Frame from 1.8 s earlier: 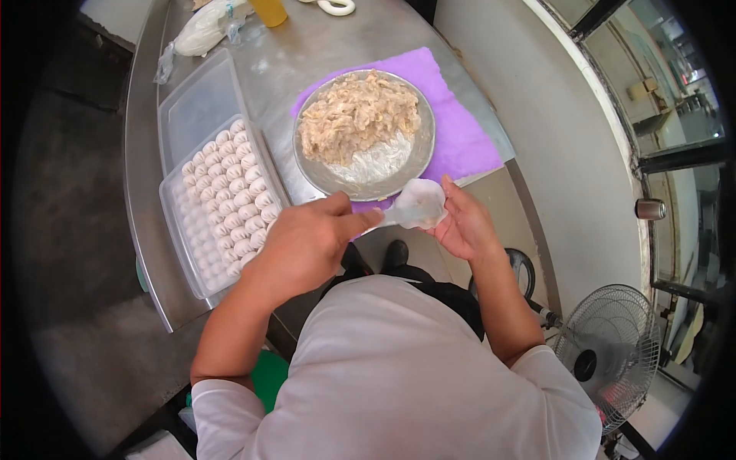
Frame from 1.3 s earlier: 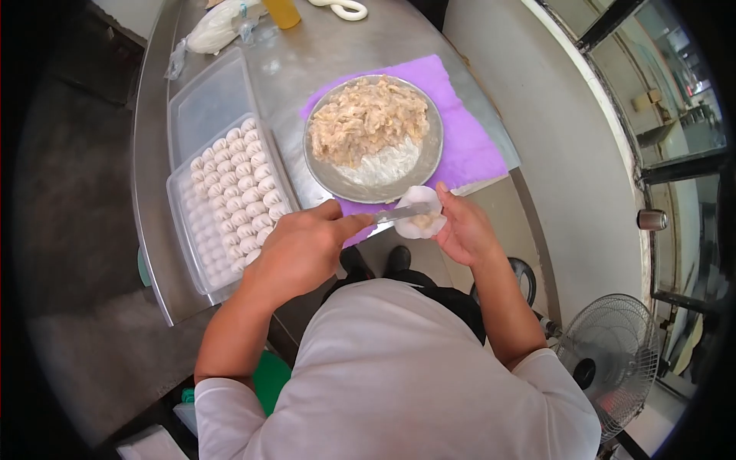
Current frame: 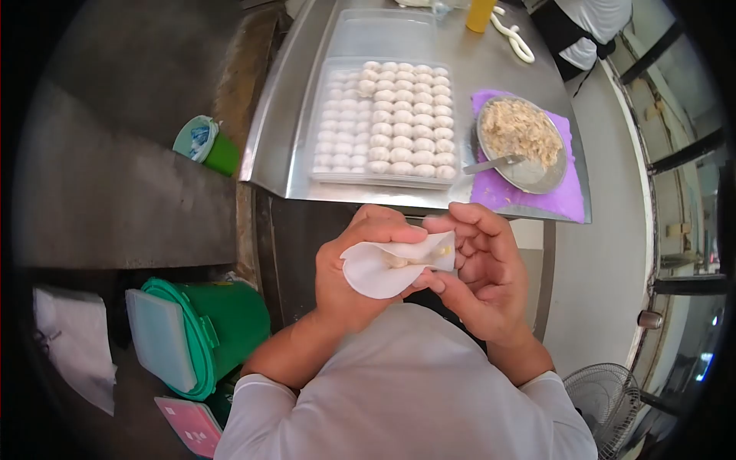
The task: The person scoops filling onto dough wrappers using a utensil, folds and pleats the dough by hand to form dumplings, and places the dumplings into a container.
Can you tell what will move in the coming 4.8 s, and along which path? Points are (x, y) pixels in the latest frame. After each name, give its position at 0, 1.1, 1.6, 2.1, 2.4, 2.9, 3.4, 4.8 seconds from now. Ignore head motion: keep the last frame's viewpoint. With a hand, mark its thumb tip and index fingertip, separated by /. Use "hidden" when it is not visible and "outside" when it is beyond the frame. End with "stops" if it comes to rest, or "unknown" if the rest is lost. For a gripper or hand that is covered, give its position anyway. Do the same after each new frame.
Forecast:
white dough wrapper dumpling: (397, 262) (295, 335) (300, 324) (301, 317) (305, 312) (299, 307) (329, 300) (405, 147)
left hand: (434, 282)/(422, 233) (303, 364)/(283, 333) (301, 365)/(285, 328) (291, 350)/(279, 324) (286, 339)/(278, 316) (271, 332)/(262, 307) (297, 315)/(287, 292) (401, 143)/(406, 121)
right hand: (430, 282)/(450, 210) (287, 353)/(290, 342) (297, 349)/(297, 340) (292, 340)/(293, 333) (283, 333)/(285, 325) (276, 330)/(279, 321) (305, 316)/(309, 308) (418, 125)/(416, 146)

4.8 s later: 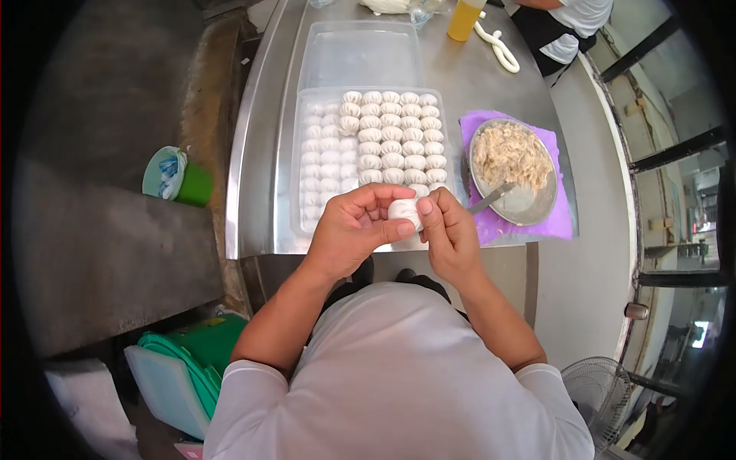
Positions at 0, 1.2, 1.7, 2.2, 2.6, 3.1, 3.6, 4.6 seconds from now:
white dough wrapper dumpling: (405, 214) (377, 146) (339, 139) (351, 135) stops
left hand: (409, 228)/(410, 195) (392, 153)/(383, 127) (342, 145)/(341, 127) (351, 145)/(350, 121) (341, 141)/(325, 107) (358, 131)/(339, 110) (331, 175)/(336, 168) (310, 108)/(318, 112)
right hand: (424, 203)/(421, 221) (391, 126)/(392, 143) (365, 131)/(366, 128) (375, 131)/(373, 127) (407, 113)/(406, 107) (436, 137)/(436, 133) (470, 171)/(468, 164) (455, 181)/(458, 169)

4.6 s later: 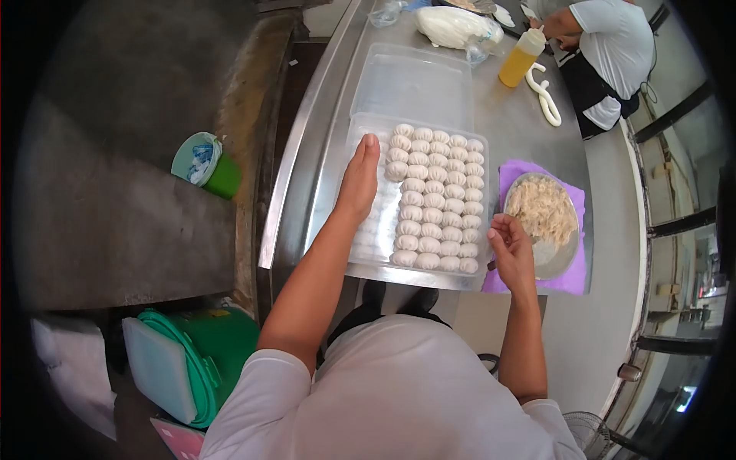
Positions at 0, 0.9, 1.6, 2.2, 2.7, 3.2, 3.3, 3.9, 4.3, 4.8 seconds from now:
left hand: (368, 137)/(371, 139) (351, 156)/(362, 138) (376, 143)/(382, 152) (372, 180)/(382, 180) (512, 254)/(533, 216) (592, 303)/(595, 293) (600, 314)/(602, 310) (586, 360)/(611, 352) (585, 275)/(591, 250) (454, 223)/(453, 210)
right hand: (489, 232)/(493, 219) (392, 246)/(397, 236) (399, 176)/(389, 119) (399, 249)/(397, 229) (523, 228)/(453, 194) (601, 301)/(545, 241) (612, 322)/(573, 255) (621, 318)/(613, 279) (621, 313)/(610, 288) (586, 287)/(576, 284)

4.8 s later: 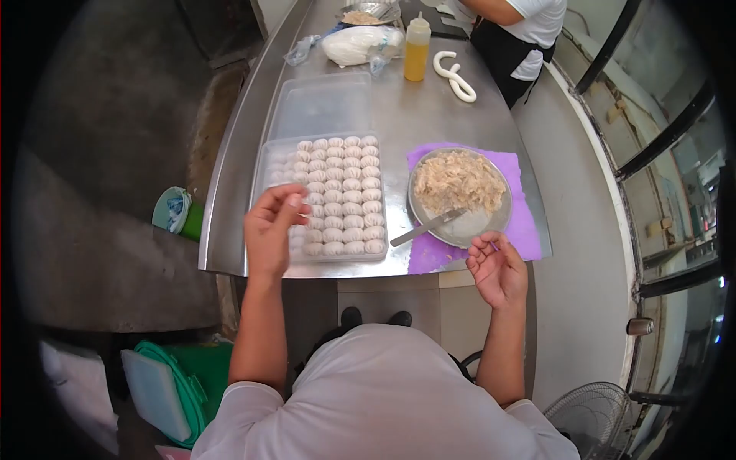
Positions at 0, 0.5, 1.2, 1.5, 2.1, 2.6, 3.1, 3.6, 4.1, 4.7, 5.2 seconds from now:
stack of white dough wrappers: hidden hidden (313, 109) (332, 110) (326, 103) (327, 166) (336, 195) (340, 196) stops
white dough wrapper dumpling: hidden hidden hidden hidden hidden hidden hidden hidden (350, 158) (385, 186) (477, 266)
left hand: (299, 197)/(303, 188) (224, 217)/(195, 197) (229, 217)/(202, 194) (230, 217)/(201, 193) (231, 215)/(208, 190) (228, 224)/(211, 203) (227, 226)/(211, 204) (229, 226)/(212, 203) (228, 225)/(211, 204) (335, 176)/(342, 160) (478, 273)/(479, 252)
right hand: (506, 236)/(489, 236) (392, 214)/(376, 219) (323, 106)/(330, 106) (337, 105)/(346, 96) (326, 98)/(331, 89) (335, 168)/(347, 167) (328, 178)/(339, 172) (336, 167)/(338, 164) (348, 147)/(355, 145) (396, 160)/(391, 156) (492, 240)/(470, 239)

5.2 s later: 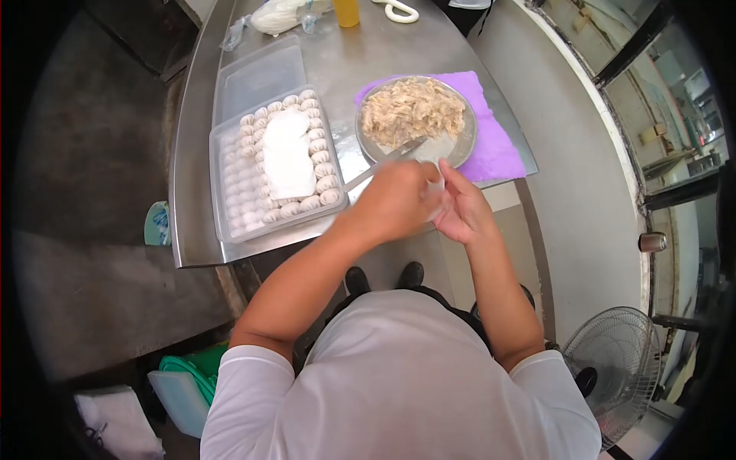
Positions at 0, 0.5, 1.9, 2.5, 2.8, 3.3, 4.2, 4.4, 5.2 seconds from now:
metal filling spatula: (379, 167) (422, 131) (451, 175) (403, 149) (377, 165) stops
white dough wrapper dumpling: (436, 193) (483, 197) (472, 175) (465, 180) (444, 172) (405, 189) (241, 315) (230, 318) (219, 330)
left hand: (436, 200)/(433, 177) (403, 144)/(421, 129) (406, 188)/(429, 174) (379, 166)/(390, 152) (432, 159)/(440, 166) (395, 216)/(397, 182) (266, 334)/(242, 291) (249, 329)/(227, 298) (234, 348)/(219, 313)
right hand: (447, 161)/(424, 165) (500, 180)/(479, 179) (499, 157)/(475, 156) (485, 162)/(465, 162) (469, 159)/(449, 155) (427, 210)/(423, 175) (264, 327)/(254, 282) (253, 334)/(245, 291) (241, 334)/(235, 323)

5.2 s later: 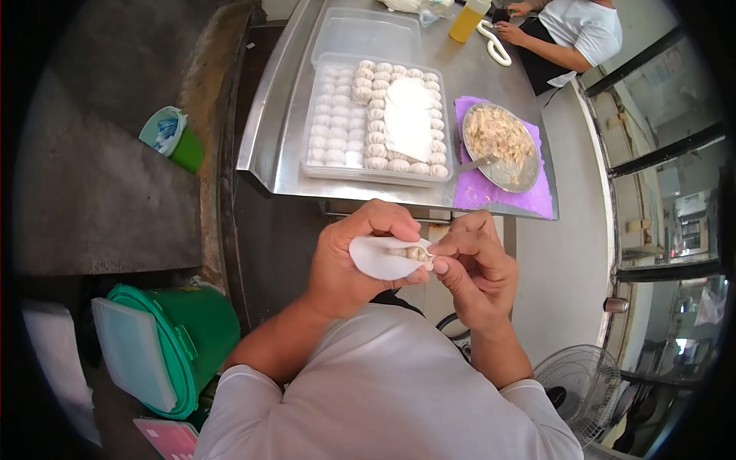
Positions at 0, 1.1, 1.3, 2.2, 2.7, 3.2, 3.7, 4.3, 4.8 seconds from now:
white dough wrapper dumpling: (391, 256) (407, 246) (413, 239) (466, 239) (522, 223) (503, 187) (407, 140) (345, 96) (363, 103)
left hand: (429, 280)/(417, 233) (424, 267)/(421, 232) (430, 269)/(426, 230) (462, 243)/(456, 222) (520, 222)/(518, 203) (487, 164)/(489, 163) (404, 149)/(405, 122) (346, 102)/(344, 84) (361, 110)/(363, 97)
right hand: (433, 264)/(436, 248) (430, 264)/(435, 251) (436, 261)/(441, 246) (472, 249)/(476, 238) (529, 223)/(530, 213) (512, 189)/(513, 176) (417, 133)/(424, 150) (403, 119)/(404, 127) (421, 126)/(422, 133)

